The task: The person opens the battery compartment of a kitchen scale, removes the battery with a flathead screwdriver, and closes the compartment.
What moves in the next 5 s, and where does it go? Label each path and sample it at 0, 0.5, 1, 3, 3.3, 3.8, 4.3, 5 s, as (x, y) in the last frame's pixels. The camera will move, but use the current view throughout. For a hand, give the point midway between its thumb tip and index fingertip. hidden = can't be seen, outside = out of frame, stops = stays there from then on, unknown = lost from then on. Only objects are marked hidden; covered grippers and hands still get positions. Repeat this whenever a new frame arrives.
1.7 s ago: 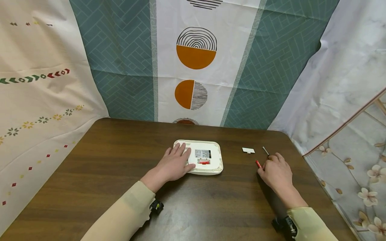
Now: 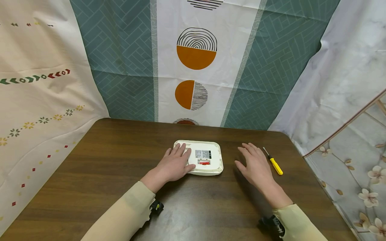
small red battery: (204, 163) (204, 163) (204, 163) (204, 162) (207, 161) (212, 159) (219, 159) (232, 158)
right hand: (236, 156) (216, 157) (209, 162) (208, 164) (211, 164) (217, 163) (223, 163) (236, 163)

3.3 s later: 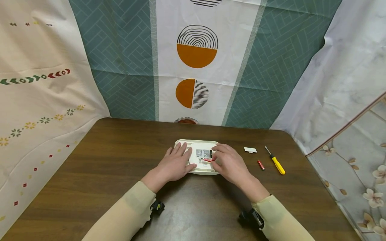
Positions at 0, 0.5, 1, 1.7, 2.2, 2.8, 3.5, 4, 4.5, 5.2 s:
small red battery: (208, 160) (213, 159) (220, 158) (233, 158) (245, 159) (257, 159) (253, 163) stops
right hand: (213, 163) (218, 163) (224, 163) (238, 162) (249, 165) (261, 166) (257, 169) (254, 170) (254, 170) (254, 166)

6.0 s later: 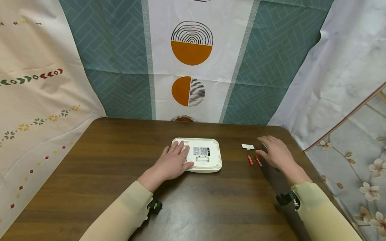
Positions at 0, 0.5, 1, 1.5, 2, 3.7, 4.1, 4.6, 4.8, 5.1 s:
white battery compartment cover: (248, 147) (248, 147) (248, 147) (248, 147) (248, 146) (218, 147) (210, 153) (205, 158) stops
right hand: (256, 145) (253, 147) (252, 148) (251, 149) (251, 150) (223, 149) (215, 155) (210, 160) stops

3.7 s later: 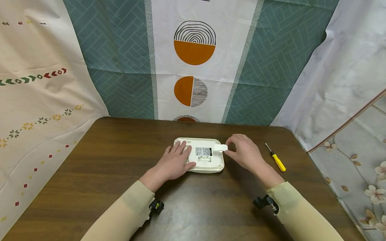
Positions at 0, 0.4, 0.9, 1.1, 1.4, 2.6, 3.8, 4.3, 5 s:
white battery compartment cover: (221, 147) (212, 153) (207, 158) stops
right hand: (225, 150) (217, 156) (212, 160) (211, 161) (210, 162) (207, 161) (206, 161) (207, 160) (208, 158)

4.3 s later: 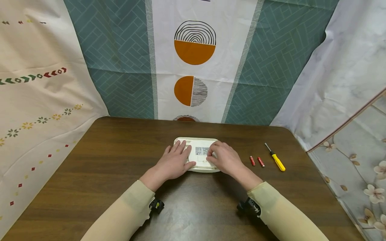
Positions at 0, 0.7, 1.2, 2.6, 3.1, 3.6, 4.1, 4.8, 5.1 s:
pale green kitchen scale: (198, 155) (198, 155) (198, 155) (198, 155) (199, 155) (198, 155) (200, 152) (205, 148) (206, 145)
right hand: (207, 160) (208, 158) (208, 154) (212, 163) (212, 162) (211, 163) (214, 159) (219, 147) (223, 141)

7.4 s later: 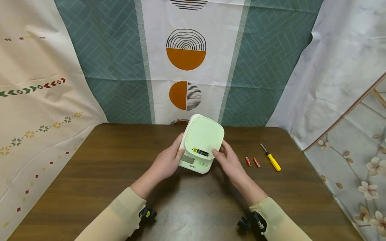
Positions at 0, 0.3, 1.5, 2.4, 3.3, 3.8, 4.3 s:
pale green kitchen scale: (201, 143) (199, 148) (196, 157) stops
left hand: (182, 141) (182, 145) (181, 159) (179, 162) (183, 168) unknown
right hand: (214, 144) (214, 145) (209, 151) (208, 155) (206, 169) stops

